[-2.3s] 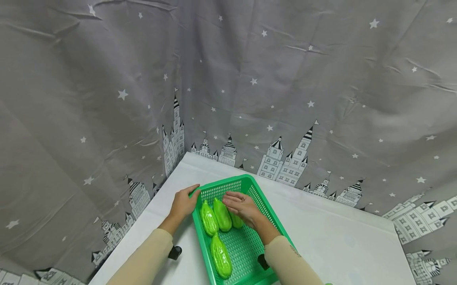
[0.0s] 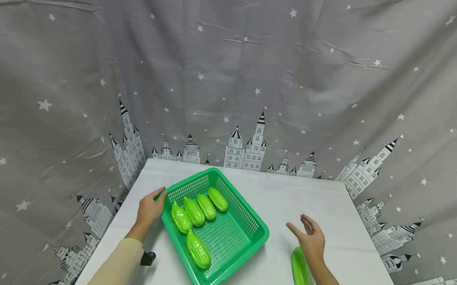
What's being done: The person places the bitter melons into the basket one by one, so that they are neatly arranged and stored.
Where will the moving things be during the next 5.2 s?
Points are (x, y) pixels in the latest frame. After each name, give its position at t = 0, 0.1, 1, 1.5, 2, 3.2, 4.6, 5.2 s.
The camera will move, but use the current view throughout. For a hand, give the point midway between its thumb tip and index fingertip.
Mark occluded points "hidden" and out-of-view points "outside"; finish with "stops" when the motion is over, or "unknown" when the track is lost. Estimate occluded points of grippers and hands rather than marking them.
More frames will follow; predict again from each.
green bitter melon: (300, 268) (300, 268) (299, 268) (301, 262) (299, 261) (302, 232) (244, 198) (223, 212)
right hand: (285, 217) (288, 221) (292, 254) (290, 253) (289, 252) (290, 225) (234, 194) (213, 207)

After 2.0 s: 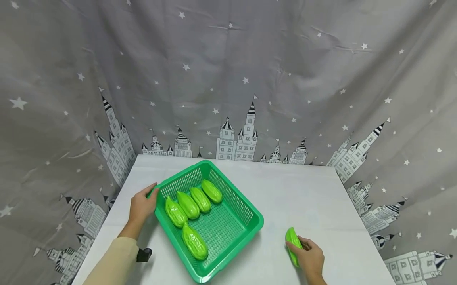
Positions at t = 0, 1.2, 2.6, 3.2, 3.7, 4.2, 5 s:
green bitter melon: (293, 247) (295, 219) (238, 190) (218, 204) (212, 219) (210, 226) (208, 226)
right hand: (283, 239) (284, 213) (227, 186) (207, 200) (201, 214) (198, 222) (196, 224)

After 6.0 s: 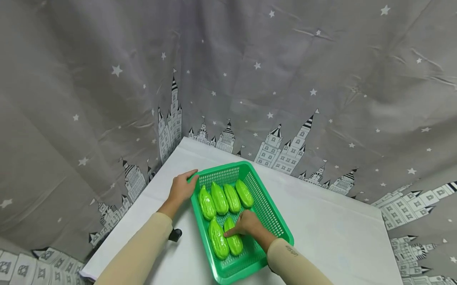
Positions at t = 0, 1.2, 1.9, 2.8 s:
right hand: (224, 231) (230, 190) (247, 186) unknown

